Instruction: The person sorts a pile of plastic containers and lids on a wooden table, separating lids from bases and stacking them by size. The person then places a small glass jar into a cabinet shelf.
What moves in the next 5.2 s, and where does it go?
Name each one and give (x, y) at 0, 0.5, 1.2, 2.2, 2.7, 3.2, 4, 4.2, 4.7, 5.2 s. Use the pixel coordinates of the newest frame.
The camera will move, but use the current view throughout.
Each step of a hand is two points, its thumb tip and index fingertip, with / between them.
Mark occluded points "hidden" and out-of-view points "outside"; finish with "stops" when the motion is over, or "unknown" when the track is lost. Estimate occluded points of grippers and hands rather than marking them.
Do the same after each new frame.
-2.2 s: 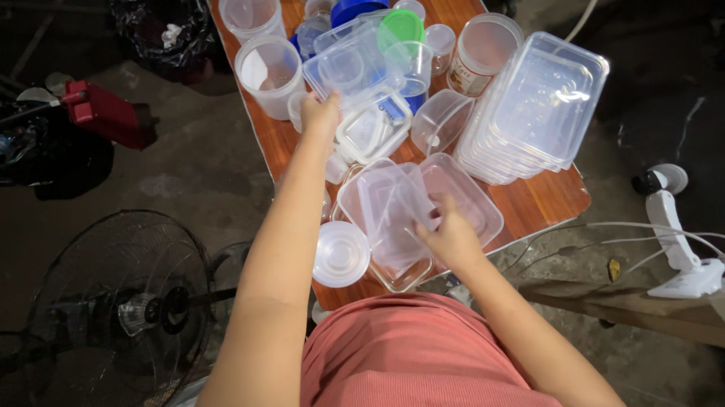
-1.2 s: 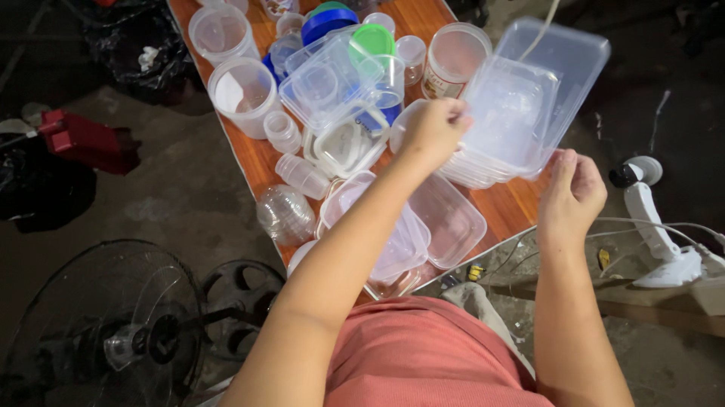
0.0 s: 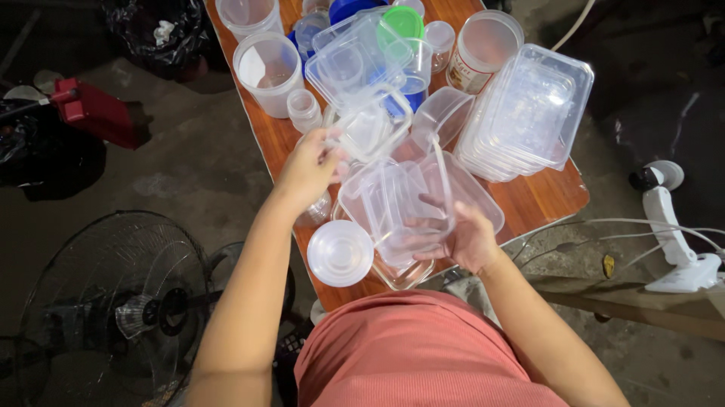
clear rectangular container: (415, 206) (404, 211) (404, 222) (404, 222) hidden hidden hidden hidden hidden hidden
clear rectangular container: (537, 113) (537, 113) (537, 113) (543, 105) (397, 215) (394, 221) (394, 221) (394, 221) hidden hidden
clear rectangular lid: (542, 105) (542, 105) (542, 105) (426, 60) (364, 118) (366, 129) (365, 136) hidden hidden hidden
clear rectangular container: hidden hidden hidden hidden (515, 123) (515, 123) (531, 91) (504, 128) (438, 197) (388, 219)
clear rectangular lid: hidden hidden hidden hidden (518, 115) (518, 115) (535, 73) (399, 86) (370, 126) (376, 127)
left hand: (338, 150)/(339, 128) (356, 124)/(359, 104) (424, 144)/(428, 124) (392, 83)/(383, 69) (321, 124)/(315, 109) (337, 153)/(311, 117) (455, 113)/(452, 103) (359, 101)/(358, 87) (332, 133)/(328, 114) (386, 128)/(384, 112)
right hand: (459, 201)/(418, 196) (430, 216)/(441, 199) (579, 177)/(582, 167) (549, 152)/(546, 154) (439, 242)/(440, 235) (535, 160)/(546, 171) (528, 156)/(530, 167) (533, 152)/(546, 161) (476, 193)/(479, 194) (469, 205)/(476, 201)

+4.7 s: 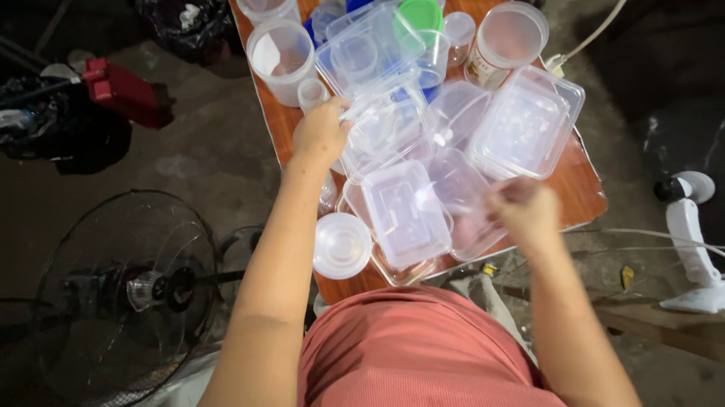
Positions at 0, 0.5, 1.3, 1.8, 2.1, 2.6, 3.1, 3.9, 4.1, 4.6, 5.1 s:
clear rectangular container: (455, 194) (404, 215) (404, 215) (404, 215) hidden hidden hidden hidden hidden hidden hidden
clear rectangular lid: (387, 119) (394, 120) (367, 136) hidden hidden hidden hidden hidden hidden hidden hidden
clear rectangular container: (526, 127) (526, 127) (527, 101) (527, 121) (419, 208) (430, 207) (430, 207) (430, 207) (430, 207) hidden hidden
clear rectangular lid: (530, 120) (530, 120) (536, 71) (371, 128) (380, 125) (369, 136) stops
clear rectangular lid: hidden hidden hidden hidden (512, 124) (512, 124) (515, 127) (548, 107) (583, 88) (444, 103) (456, 127)
clear rectangular container: hidden hidden hidden hidden (509, 132) (509, 132) (510, 135) (510, 128) (507, 129) (392, 215) (384, 214)
left hand: (349, 124)/(345, 105) (404, 122)/(402, 105) (449, 118)/(446, 103) (311, 131)/(310, 116) (334, 134)/(322, 113) (446, 136)/(442, 126) (472, 148)/(463, 141) (487, 167)/(490, 164) (487, 168)/(492, 167) (408, 276)/(415, 264) (406, 270)/(410, 265)
right hand: (492, 193)/(495, 194) (484, 204)/(492, 200) (537, 151)/(544, 153) (533, 157)/(538, 164) (455, 218)/(460, 216) (498, 186)/(510, 186) (528, 171)/(535, 170) (561, 124)/(558, 131) (585, 114)/(571, 124) (474, 95)/(470, 106) (515, 153)/(534, 153)

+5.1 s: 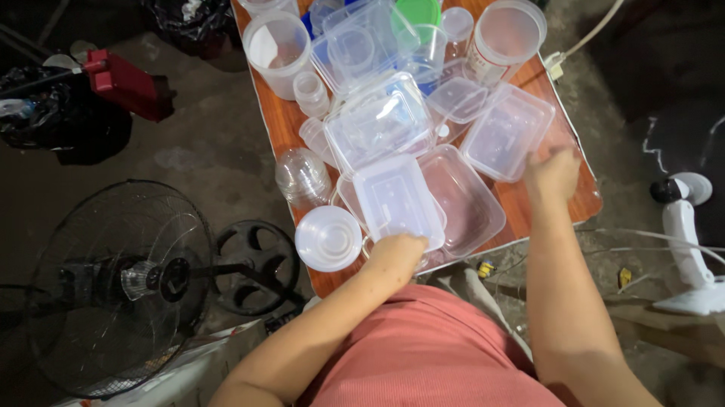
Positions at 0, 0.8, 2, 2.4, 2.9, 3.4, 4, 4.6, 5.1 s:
clear rectangular container: (507, 131) (574, 135) (410, 213) (410, 213) (410, 213) hidden hidden hidden hidden
clear rectangular container: hidden (537, 162) (537, 162) (537, 162) (577, 152) (412, 219) (396, 188) stops
left hand: (416, 258)/(419, 253) (436, 237)/(433, 217) (372, 165)/(374, 162) (352, 99)/(333, 90) (393, 158)/(389, 145) (363, 181)/(368, 156) (440, 252)/(428, 222) (423, 245)/(422, 226) (439, 244)/(417, 216)
right hand: (529, 150)/(548, 151) (560, 189)/(557, 190) (489, 228)/(486, 218) (545, 177)/(562, 185) (583, 176)/(595, 174) (447, 221)/(460, 210) (551, 187)/(564, 187) (558, 178)/(562, 184) (558, 184)/(564, 187)

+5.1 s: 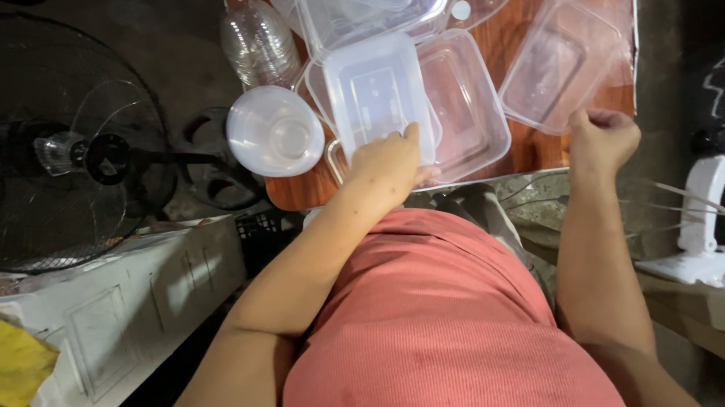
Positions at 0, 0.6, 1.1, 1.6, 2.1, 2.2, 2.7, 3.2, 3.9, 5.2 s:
stack of clear rectangular containers: (377, 99) (377, 99) (377, 99) (377, 99) (377, 99) (377, 99) (500, 166) (626, 128) (669, 71) outside
clear rectangular container: (561, 64) (640, 54) (658, 62) outside (576, 162) (580, 163) hidden hidden hidden hidden
left hand: (431, 174)/(409, 139) (456, 123)/(435, 77) outside outside outside outside (439, 15)/outside (461, 67)/(474, 31) (528, 12)/outside outside
right hand: (579, 110)/(585, 114) (590, 108)/(602, 98) (595, 90)/(607, 94) (659, 118)/(658, 123) (531, 191)/(543, 189) (527, 194)/(548, 188) (520, 187)/(534, 183) (609, 173)/(612, 171) (633, 116)/(630, 123) (532, 63)/(538, 50)

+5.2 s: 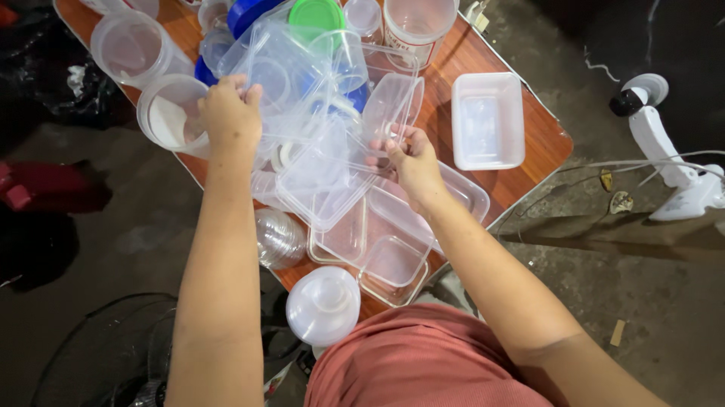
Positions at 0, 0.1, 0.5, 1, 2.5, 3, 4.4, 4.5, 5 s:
clear rectangular lid: (372, 107) (372, 112) (372, 124) (396, 154) (415, 162) (458, 164) (427, 164) (423, 161) (392, 130)
clear rectangular lid: (289, 77) (296, 76) (360, 98) (389, 132) hidden hidden hidden hidden hidden
left hand: (256, 88)/(242, 77) (258, 81)/(246, 71) (322, 100)/(314, 89) (345, 119)/(345, 101) (325, 114)/(318, 94) (295, 103)/(315, 89) (389, 152)/(392, 129) (387, 153)/(390, 134) (386, 141)/(393, 124)
right hand: (390, 143)/(393, 131) (392, 142)/(395, 131) (403, 147)/(399, 133) (410, 182)/(404, 168) (428, 184)/(422, 174) (451, 188)/(448, 180) (470, 199)/(455, 174) (466, 202)/(453, 176) (448, 203)/(445, 176)

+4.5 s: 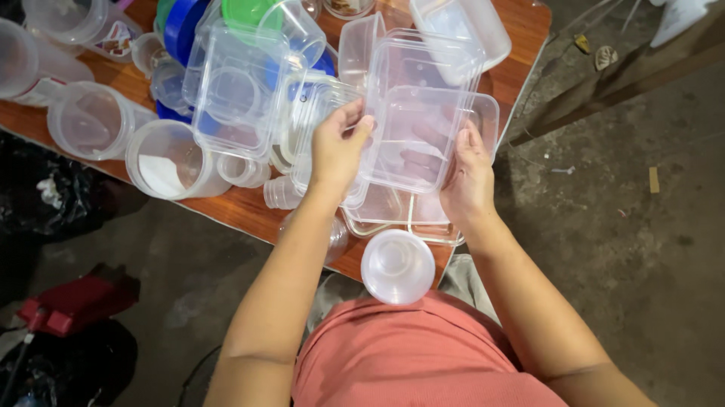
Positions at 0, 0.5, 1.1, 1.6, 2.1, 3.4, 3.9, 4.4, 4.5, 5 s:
clear rectangular lid: (419, 113) (413, 108) (431, 118) (450, 117) (459, 106) (444, 164) (436, 164) (449, 155) (448, 155) (435, 159)
clear rectangular lid: hidden hidden hidden hidden hidden (344, 94) (356, 129) (358, 133) (371, 143) (416, 162)
left hand: (370, 118)/(363, 98) (363, 107)/(361, 87) (387, 129)/(382, 103) (401, 133)/(398, 105) (393, 114)/(389, 97) (307, 74)/(310, 44) (314, 139)/(318, 123) (319, 148)/(321, 136) (330, 150)/(331, 137) (374, 157)/(371, 140)
right hand: (466, 127)/(443, 108) (450, 137)/(434, 113) (439, 154)/(441, 137) (493, 144)/(481, 132) (497, 141)/(487, 138) (495, 174)/(489, 168) (485, 185)/(480, 180) (484, 183)/(478, 180) (483, 182)/(477, 180) (464, 193)/(462, 187)

